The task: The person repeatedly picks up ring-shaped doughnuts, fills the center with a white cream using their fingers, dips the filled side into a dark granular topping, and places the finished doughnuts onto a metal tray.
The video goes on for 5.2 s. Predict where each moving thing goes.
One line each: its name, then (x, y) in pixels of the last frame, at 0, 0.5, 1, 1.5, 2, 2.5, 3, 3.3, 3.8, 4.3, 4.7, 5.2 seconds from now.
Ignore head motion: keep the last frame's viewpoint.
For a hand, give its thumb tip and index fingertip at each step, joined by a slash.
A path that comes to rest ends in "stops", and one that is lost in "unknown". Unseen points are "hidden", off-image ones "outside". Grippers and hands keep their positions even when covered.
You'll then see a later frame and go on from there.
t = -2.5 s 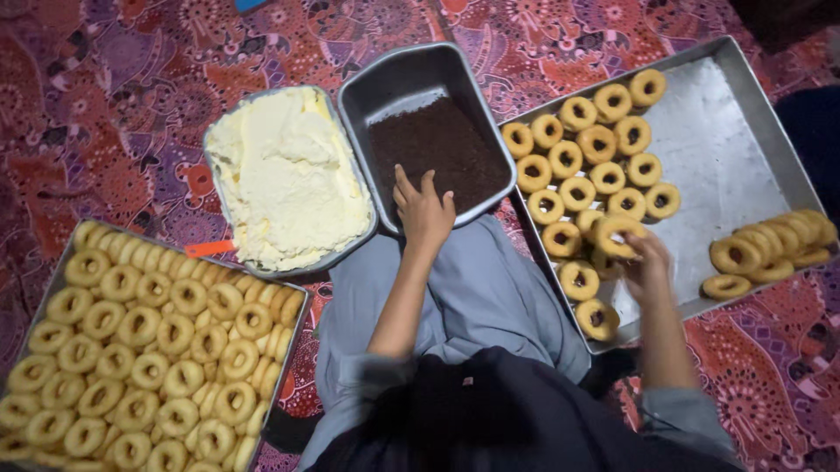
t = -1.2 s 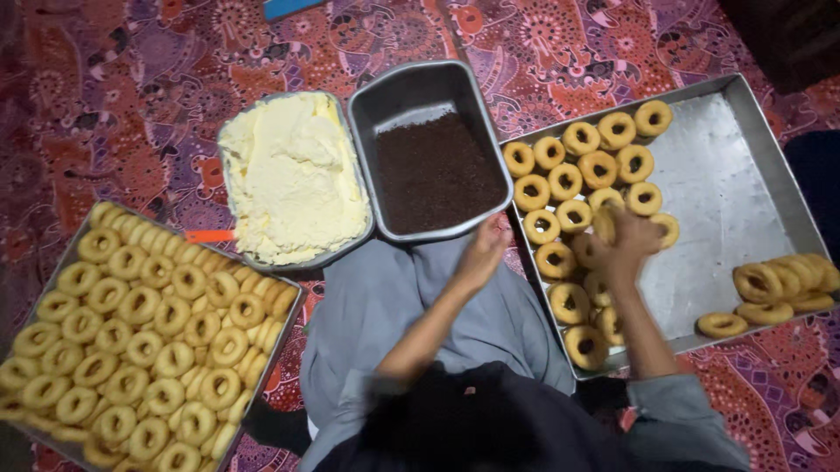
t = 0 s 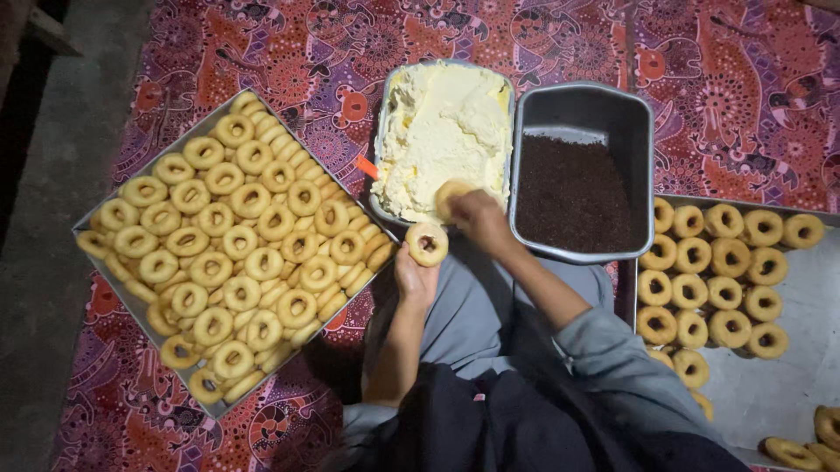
ring doughnut: (427, 244) (428, 237) (430, 232) (512, 217) (550, 203) (610, 217) (738, 375) (732, 364) hidden hidden hidden hidden
ring doughnut: (454, 199) (471, 183) (453, 205) (566, 205) (594, 199) (614, 210) (738, 371) (726, 364) stops
ring doughnut: hidden hidden hidden hidden hidden hidden hidden hidden hidden (680, 329) (513, 279) (418, 241)
ring doughnut: hidden hidden hidden hidden hidden hidden hidden hidden hidden (693, 322) (519, 275) (449, 192)
left hand: (405, 240)/(425, 224) (407, 241)/(419, 222) (404, 234)/(423, 219) (497, 212)/(506, 204) (534, 197)/(549, 194) (582, 212)/(580, 206) (615, 229)/(619, 195) (619, 232)/(624, 198) (603, 225)/(605, 193) (644, 291)/(651, 290) (499, 255)/(518, 252) (390, 237)/(412, 226)
right hand: (453, 217)/(450, 201) (458, 206)/(455, 188) (463, 219)/(459, 201) (564, 219)/(569, 205) (608, 209)/(608, 195) (633, 212)/(630, 205) (754, 369)/(751, 364) (818, 405)/(835, 414) outside (709, 346)/(718, 338) (536, 273)/(538, 257) (447, 206)/(447, 199)

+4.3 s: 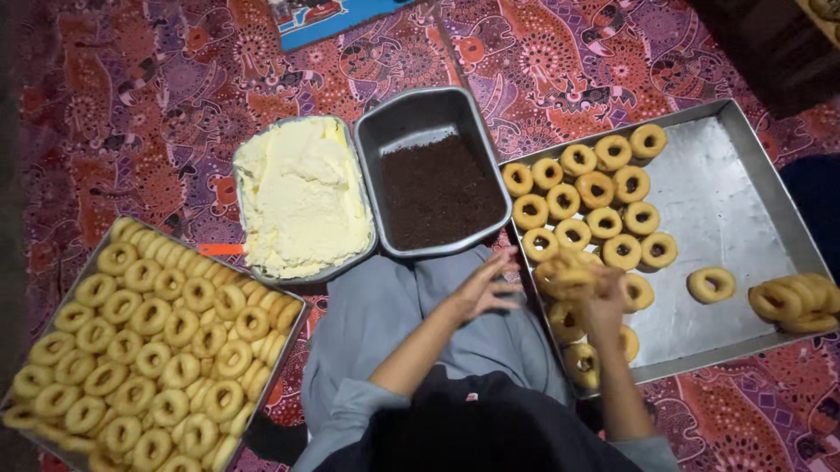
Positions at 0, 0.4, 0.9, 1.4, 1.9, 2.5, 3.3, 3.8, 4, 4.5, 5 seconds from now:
ring doughnut: (564, 279) (388, 295) (311, 290) (313, 285) (313, 283) (354, 251) (415, 210) (626, 280) (676, 324) (646, 334) hidden
ring doughnut: (572, 269) (391, 289) (305, 239) (308, 235) (292, 265) (363, 241) (416, 200) (630, 274) (678, 318) (648, 337) (648, 337)
left hand: (501, 262)/(512, 257) (368, 278)/(386, 269) (275, 298)/(296, 280) (283, 297)/(295, 275) (284, 295)/(298, 273) (333, 262)/(341, 245) (402, 210)/(413, 198) (429, 220)/(428, 212) (433, 223)/(432, 215) (447, 223)/(445, 212) (455, 220)/(452, 210)
right hand: (583, 287)/(590, 277) (382, 286)/(378, 271) (303, 252)/(301, 247) (303, 257)/(296, 248) (303, 272)/(294, 260) (372, 249)/(369, 238) (426, 200)/(435, 180) (634, 278)/(634, 269) (677, 316)/(676, 306) (710, 288)/(724, 287) (750, 281)/(783, 278)

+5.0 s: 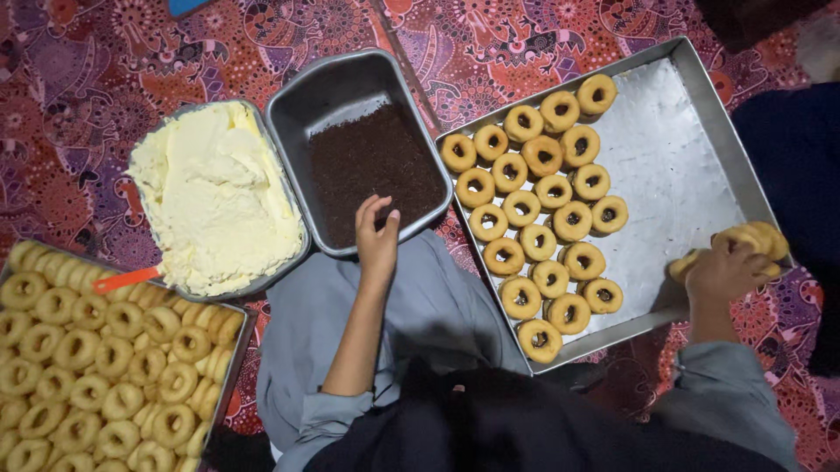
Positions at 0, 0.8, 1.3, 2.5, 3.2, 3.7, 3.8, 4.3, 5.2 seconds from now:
ring doughnut: hidden (294, 309) (248, 312) (300, 262) (354, 207) (596, 219) (649, 248) (613, 259) hidden
ring doughnut: hidden (287, 300) (201, 319) (300, 258) (350, 197) (598, 211) (650, 242) (617, 264) (617, 264)
left hand: (396, 216)/(391, 204) (272, 311)/(272, 293) (214, 326)/(234, 301) (272, 273)/(289, 251) (348, 210)/(358, 195) (369, 207)/(352, 191) (372, 206)/(357, 191) (379, 203)/(365, 187) (382, 229)/(385, 219)
right hand: (707, 242)/(739, 237) (285, 329)/(275, 307) (228, 322)/(208, 316) (321, 273)/(312, 263) (354, 215)/(348, 197) (589, 221)/(595, 217) (642, 235)/(655, 238) (708, 235)/(745, 228) (645, 255)/(660, 251)

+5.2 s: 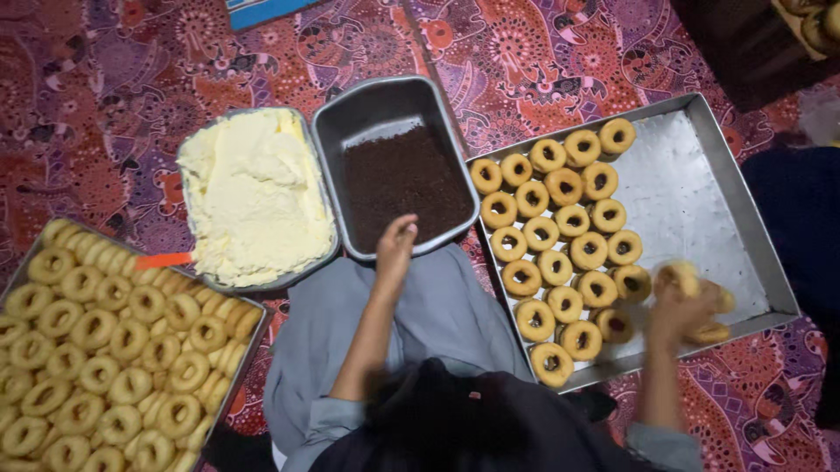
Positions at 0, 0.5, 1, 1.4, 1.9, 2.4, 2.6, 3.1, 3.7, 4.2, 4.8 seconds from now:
ring doughnut: (673, 285) (315, 279) (268, 295) (276, 295) (264, 298) (302, 269) (373, 216) (387, 207) (678, 322) (637, 312) (644, 318)
ring doughnut: (679, 277) (325, 266) (249, 246) (260, 244) (233, 288) (344, 230) (412, 201) (389, 197) (682, 317) (641, 307) (645, 318)
ring doughnut: (706, 333) (706, 333) (706, 333) (706, 333) (706, 333) (706, 333) (706, 333) (706, 333) (706, 333) (706, 333) (710, 280)
ring doughnut: (714, 299) (714, 299) (714, 299) (714, 299) (714, 299) (714, 299) (714, 299) (714, 299) (714, 299) (714, 299) (709, 270)
left hand: (415, 226)/(416, 218) (287, 266)/(311, 245) (236, 298)/(257, 279) (242, 302)/(261, 279) (241, 304)/(252, 281) (280, 273)/(293, 255) (367, 226)/(363, 223) (375, 206)/(384, 194) (390, 220)/(371, 196) (418, 221)/(402, 197) (411, 219)/(393, 196)
right hand: (659, 272)/(673, 270) (317, 262)/(314, 244) (256, 270)/(247, 251) (264, 271)/(254, 259) (252, 290)/(240, 278) (349, 238)/(349, 228) (424, 202)/(423, 200) (397, 195)/(419, 166) (681, 312)/(686, 305) (638, 307)/(645, 295) (712, 269)/(754, 269)

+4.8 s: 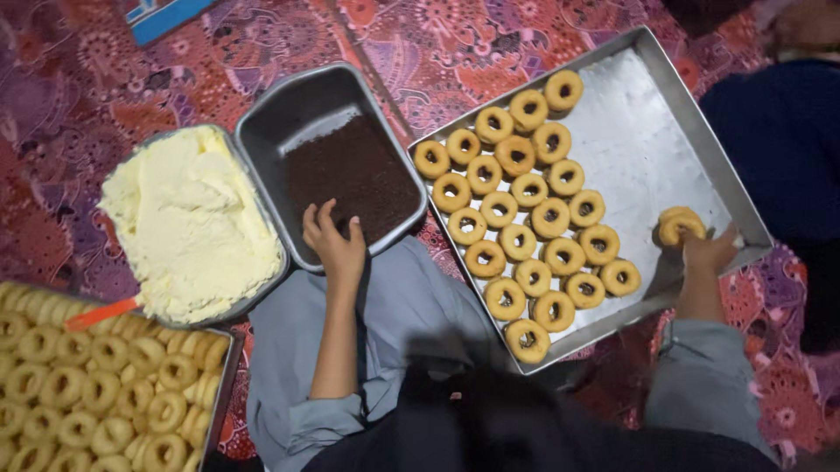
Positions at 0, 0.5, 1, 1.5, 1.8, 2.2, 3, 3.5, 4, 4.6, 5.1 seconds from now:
ring doughnut: (679, 232) (488, 217) (225, 316) (204, 334) (202, 334) (234, 320) (295, 232) (299, 203) (511, 147) (560, 145) (500, 170)
ring doughnut: (680, 220) (497, 202) (251, 287) (202, 297) (204, 269) (213, 308) (364, 203) (328, 190) (521, 141) (567, 141) (558, 144)
left hand: (355, 222)/(330, 202) (392, 243)/(404, 227) (249, 311)/(261, 292) (196, 342)/(210, 315) (197, 341)/(210, 314) (223, 321)/(238, 296) (305, 238)/(310, 234) (318, 207)/(328, 191) (310, 226)/(311, 221) (173, 377)/(148, 384) (138, 361)/(107, 378)
right hand: (679, 221)/(723, 215) (483, 218)/(489, 205) (229, 335)/(217, 312) (195, 326)/(184, 316) (196, 306)/(185, 297) (217, 332)/(195, 321) (356, 213)/(356, 204) (325, 207)/(314, 193) (512, 150)/(519, 145) (568, 123)/(606, 120) (398, 197)/(406, 181)

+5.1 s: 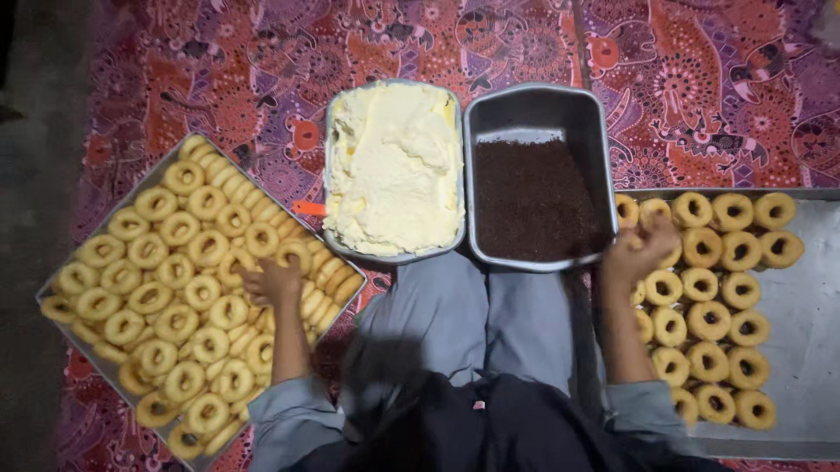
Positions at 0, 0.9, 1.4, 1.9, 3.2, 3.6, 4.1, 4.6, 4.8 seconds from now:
ring doughnut: hidden (376, 269) (380, 277) (413, 260) (771, 254) (778, 294) hidden hidden hidden
ring doughnut: hidden (387, 225) (363, 268) (419, 248) (787, 243) (785, 284) (763, 279) (732, 272) (732, 272)
ring doughnut: hidden hidden hidden hidden hidden hidden (248, 224) (357, 271) (358, 278)
ring doughnut: hidden hidden hidden hidden hidden hidden hidden (360, 261) (378, 247)
left hand: (292, 260)/(262, 262) (352, 267)/(370, 254) (360, 270)/(379, 254) (397, 254)/(412, 238) (495, 242)/(496, 227) (322, 285)/(322, 286) (247, 221)/(227, 227) (340, 267)/(325, 255) (371, 278)/(356, 268)
right hand: (626, 227)/(645, 217) (392, 251)/(390, 239) (395, 261)/(389, 249) (438, 264)/(429, 251) (781, 259)/(778, 265) (797, 295)/(802, 297) unknown

